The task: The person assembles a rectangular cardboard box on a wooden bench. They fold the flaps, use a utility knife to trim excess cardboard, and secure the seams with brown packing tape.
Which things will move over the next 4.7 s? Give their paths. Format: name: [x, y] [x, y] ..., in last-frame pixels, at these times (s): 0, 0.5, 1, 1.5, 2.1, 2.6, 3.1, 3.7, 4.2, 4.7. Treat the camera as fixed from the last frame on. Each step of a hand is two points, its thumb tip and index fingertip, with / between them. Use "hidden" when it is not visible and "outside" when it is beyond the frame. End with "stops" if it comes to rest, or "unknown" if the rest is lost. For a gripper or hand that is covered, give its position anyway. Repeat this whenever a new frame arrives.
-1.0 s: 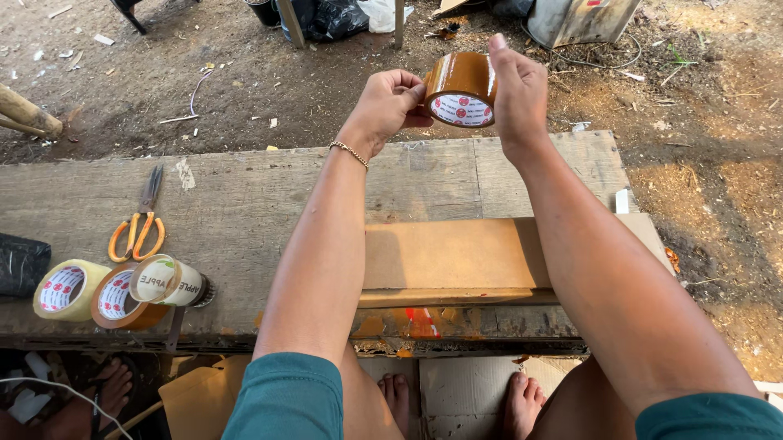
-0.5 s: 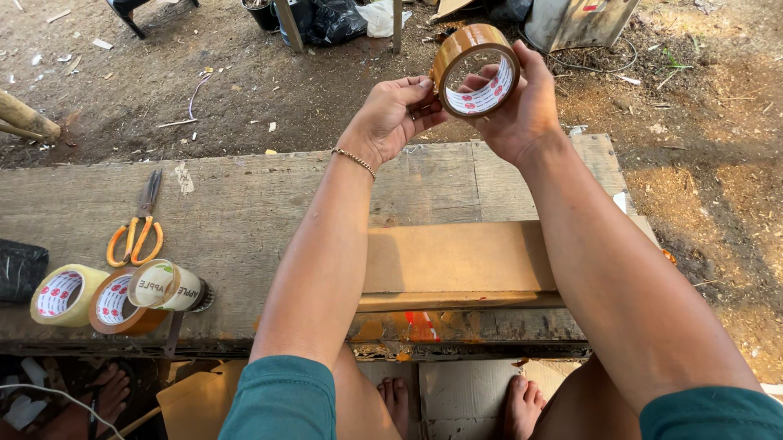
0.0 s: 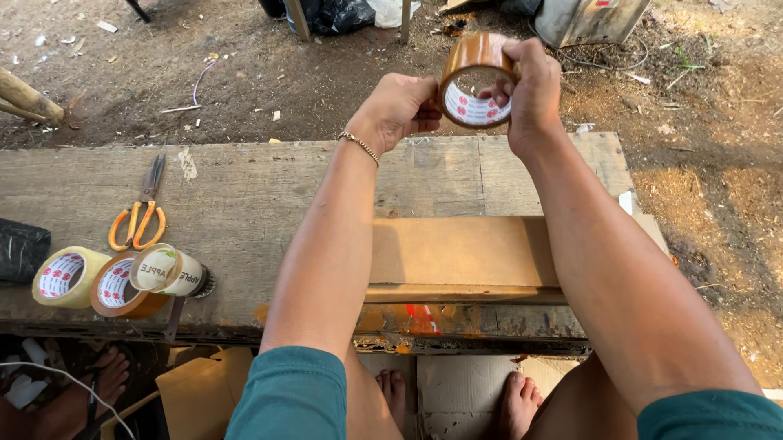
brown packing tape roll: [478, 81] [468, 99] [464, 96] [478, 162] [460, 199] [486, 253] [479, 247] [473, 241] [471, 241] [460, 246]
left hand: [441, 80]/[443, 98] [426, 90]/[428, 106] [433, 108]/[432, 114] [456, 145]/[459, 140] [479, 154]/[476, 150] [475, 165]/[470, 157] [474, 157]/[474, 132] [479, 184]/[481, 155] [464, 219]/[464, 214] [471, 206]/[478, 195]
right hand: [515, 44]/[508, 66] [492, 63]/[496, 83] [494, 65]/[471, 66] [501, 164]/[485, 149] [458, 252]/[471, 202] [478, 296]/[470, 256] [476, 308]/[461, 268] [469, 291]/[482, 273] [475, 287]/[484, 277] [470, 293]/[485, 284]

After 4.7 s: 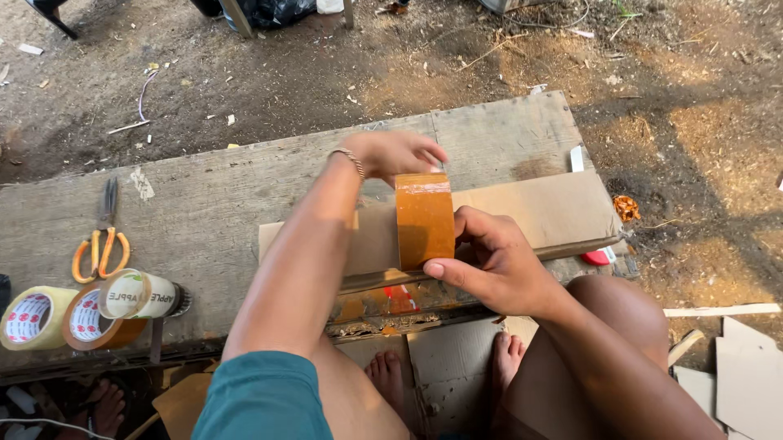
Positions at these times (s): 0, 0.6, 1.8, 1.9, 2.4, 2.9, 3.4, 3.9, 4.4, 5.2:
brown packing tape roll: [425, 222] [425, 225] [431, 213] [433, 213] [445, 308] [438, 328] [434, 324] [429, 298] [423, 231] [410, 144]
long cardboard box: [440, 235] [440, 231] [436, 258] [437, 259] [431, 259] [430, 263] [446, 265] [448, 267] [428, 201] [420, 163]
left hand: [432, 182]/[438, 171] [471, 183]/[453, 215] [421, 282]/[383, 197] [422, 283]/[383, 200] [395, 232]/[389, 192] [422, 265]/[385, 187] [408, 262]/[386, 186] [407, 265]/[391, 195] [400, 177]/[376, 145] [388, 111]/[381, 129]
right hand: [435, 265]/[448, 255] [435, 273]/[445, 260] [436, 188]/[412, 193] [439, 188]/[415, 192] [455, 265]/[430, 289] [455, 304]/[432, 313] [449, 304]/[429, 310] [442, 285]/[425, 290] [427, 204]/[410, 215] [402, 98]/[399, 121]

